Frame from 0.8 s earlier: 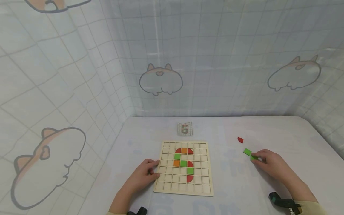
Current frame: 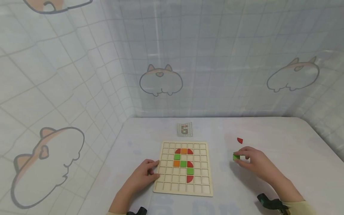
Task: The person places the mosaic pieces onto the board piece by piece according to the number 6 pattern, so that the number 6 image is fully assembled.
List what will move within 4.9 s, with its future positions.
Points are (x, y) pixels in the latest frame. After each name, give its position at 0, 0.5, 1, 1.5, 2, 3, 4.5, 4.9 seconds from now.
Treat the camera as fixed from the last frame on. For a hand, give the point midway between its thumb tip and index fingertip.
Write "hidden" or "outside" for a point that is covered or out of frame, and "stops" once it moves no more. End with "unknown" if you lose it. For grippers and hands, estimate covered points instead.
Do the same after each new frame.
green square mosaic tile: (236, 157) (218, 163) (201, 170) (188, 176) (184, 178) stops
right hand: (232, 161) (212, 167) (195, 174) (182, 180) (178, 182) (181, 177) (229, 143) (237, 142)

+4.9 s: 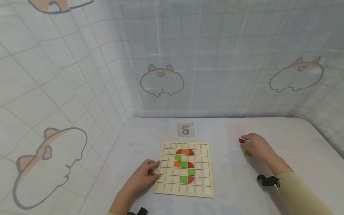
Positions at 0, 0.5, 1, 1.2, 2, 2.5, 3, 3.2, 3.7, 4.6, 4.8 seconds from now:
red quarter-circle mosaic tile: (242, 140) (242, 140) (241, 141) (238, 141) (217, 151) (204, 159) (187, 170) (182, 174) (176, 178) stops
right hand: (239, 143) (241, 144) (240, 144) (237, 144) (215, 155) (201, 164) (184, 174) (179, 178) (173, 182) (174, 180) (178, 177)

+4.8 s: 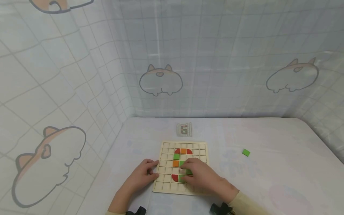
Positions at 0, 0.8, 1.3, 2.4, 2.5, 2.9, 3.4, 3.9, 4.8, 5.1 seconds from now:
green square mosaic tile: (246, 152) (246, 152) (246, 152) (246, 152) (247, 152) (247, 152) (247, 153) (243, 151) (217, 153) (208, 155)
right hand: (176, 176) (198, 164) (215, 159) (241, 152) (242, 152) (242, 154) (243, 154) (238, 152) (212, 155) (202, 159)

